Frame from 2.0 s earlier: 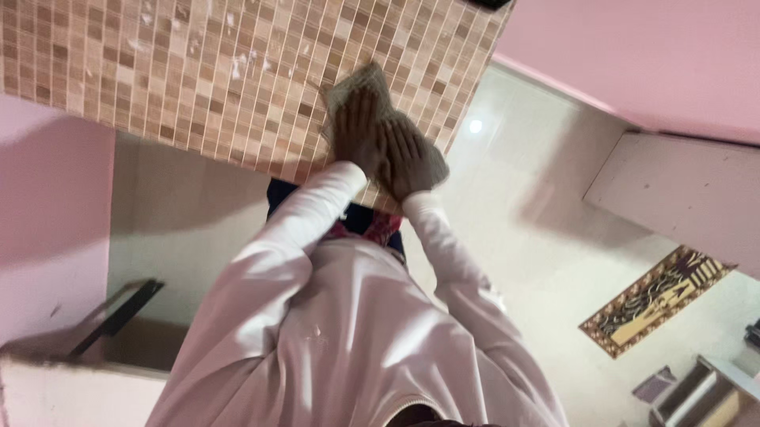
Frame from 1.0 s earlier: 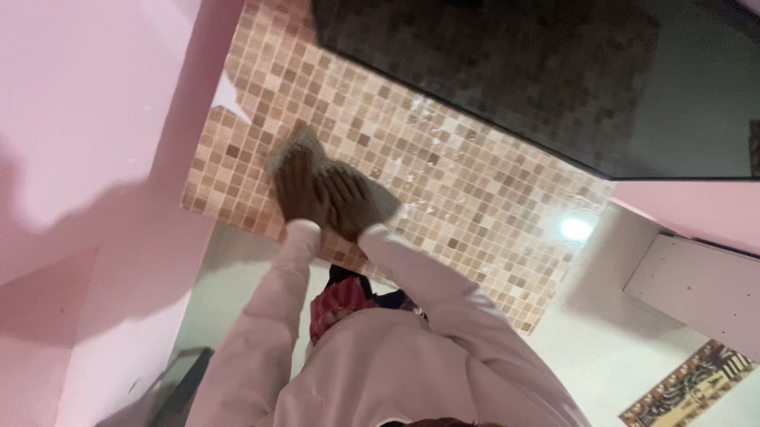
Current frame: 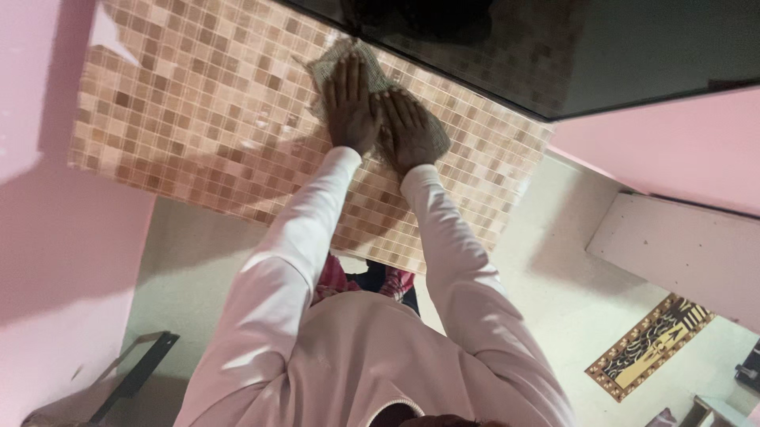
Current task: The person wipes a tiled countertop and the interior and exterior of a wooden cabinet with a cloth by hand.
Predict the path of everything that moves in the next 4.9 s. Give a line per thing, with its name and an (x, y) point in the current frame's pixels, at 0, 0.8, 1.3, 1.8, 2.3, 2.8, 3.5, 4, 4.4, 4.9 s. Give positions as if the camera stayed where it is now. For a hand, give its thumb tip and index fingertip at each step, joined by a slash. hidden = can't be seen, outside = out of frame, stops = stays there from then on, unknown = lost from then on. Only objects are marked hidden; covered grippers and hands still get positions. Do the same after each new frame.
grey-brown knitted cloth: (376, 98) (425, 192) (239, 58) (203, 111) (376, 166) (481, 193) (330, 80) (278, 88) (389, 135) (464, 228)
left hand: (374, 91)/(359, 56) (423, 197)/(427, 166) (234, 70)/(214, 31) (194, 119)/(165, 89) (368, 175)/(352, 145) (482, 207)/(492, 177) (321, 77)/(308, 48) (263, 82)/(233, 58) (385, 138)/(367, 106) (462, 239)/(465, 208)
right hand: (379, 123)/(384, 91) (423, 210)/(441, 186) (250, 84)/(250, 46) (210, 132)/(198, 94) (385, 186)/(385, 154) (483, 222)/(504, 201) (338, 91)/(346, 60) (275, 90)/(278, 64) (396, 152)/(405, 123) (463, 246)/(481, 226)

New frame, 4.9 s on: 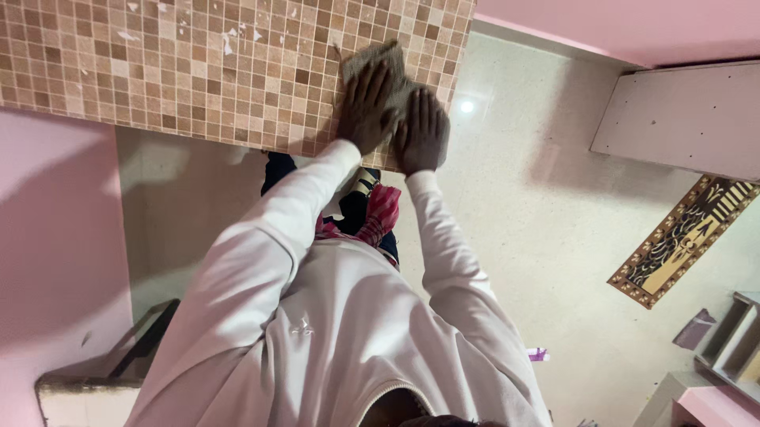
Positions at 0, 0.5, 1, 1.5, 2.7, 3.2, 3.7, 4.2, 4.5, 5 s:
grey-brown knitted cloth: (394, 95) (272, 78) outside outside (354, 138) (250, 121) (24, 79) (125, 105) (291, 127) (434, 250)
left hand: (395, 108)/(387, 68) (266, 88)/(254, 47) outside outside (344, 163)/(352, 131) (241, 146)/(238, 109) (35, 110)/outside (127, 133)/(96, 93) (276, 155)/(281, 123) (427, 252)/(431, 240)
right hand: (401, 119)/(416, 91) (280, 102)/(289, 67) outside outside (355, 164)/(370, 138) (261, 145)/(262, 116) (39, 110)/(3, 66) (141, 140)/(115, 100) (299, 160)/(296, 131) (432, 260)/(449, 248)

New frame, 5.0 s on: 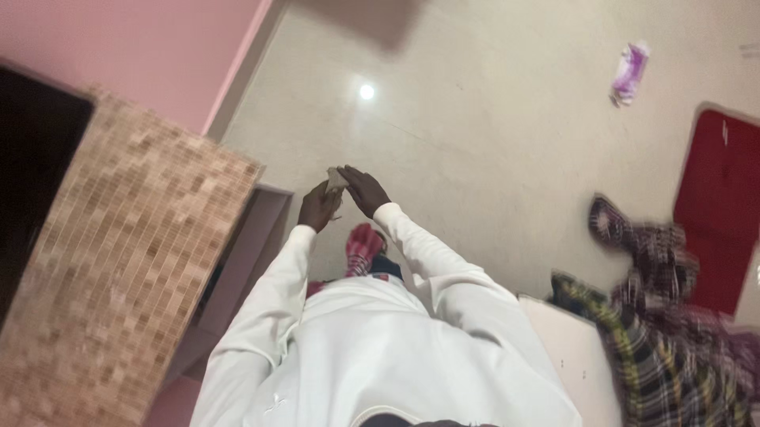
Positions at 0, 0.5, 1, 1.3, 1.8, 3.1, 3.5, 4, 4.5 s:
grey-brown knitted cloth: (337, 181) (397, 186) (395, 120) (426, 88) outside outside outside outside outside
left hand: (333, 189)/(331, 182) (388, 190)/(391, 181) (381, 115)/(388, 114) (414, 82)/(419, 79) outside outside outside outside outside
right hand: (345, 186)/(339, 167) (394, 201)/(398, 187) (403, 131)/(407, 128) (434, 95)/(440, 89) outside outside outside outside outside

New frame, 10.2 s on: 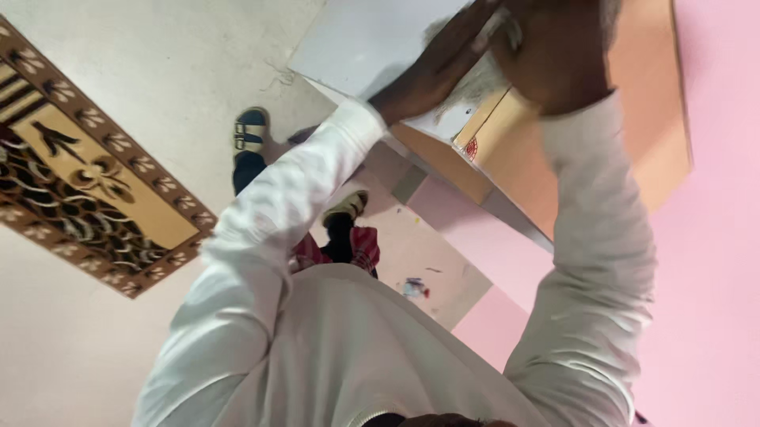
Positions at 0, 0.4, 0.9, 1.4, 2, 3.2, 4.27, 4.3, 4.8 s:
grey-brown knitted cloth: (499, 53) (491, 31) (418, 6) (366, 20) (318, 41) (441, 15) (529, 215) (541, 217) (590, 266)
left hand: (472, 53)/(482, 18) (443, 61)/(443, 21) (394, 32)/outside (356, 44)/(351, 21) (324, 59)/(321, 39) (433, 75)/(434, 38) (505, 234)/(520, 216) (513, 240)/(530, 223) (572, 277)/(603, 266)

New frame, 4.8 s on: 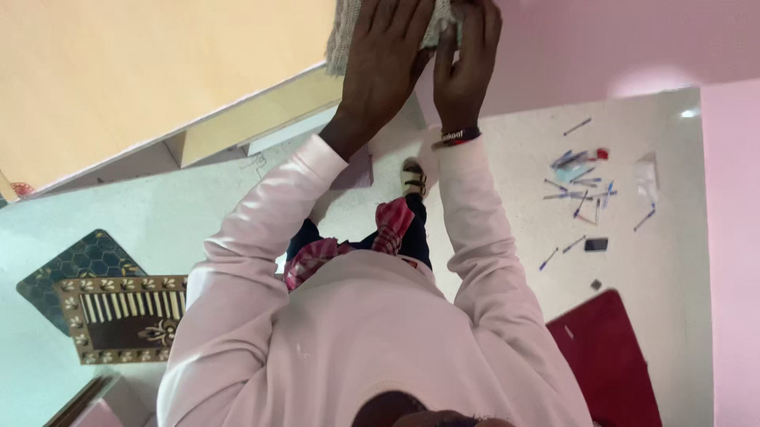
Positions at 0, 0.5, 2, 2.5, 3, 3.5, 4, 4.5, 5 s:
grey-brown knitted cloth: (398, 24) (394, 27) hidden hidden (403, 103) (374, 89) (355, 109) (317, 128) (245, 158)
left hand: (425, 53)/outside (439, 57)/(463, 11) unknown
right hand: (445, 29)/(447, 9) (437, 55)/(444, 40) (407, 95)/(415, 84) (407, 95)/(416, 86) (394, 97)/(401, 88) (397, 79)/(395, 68) (361, 112)/(361, 103) (316, 127)/(317, 126) (244, 163)/(244, 159)

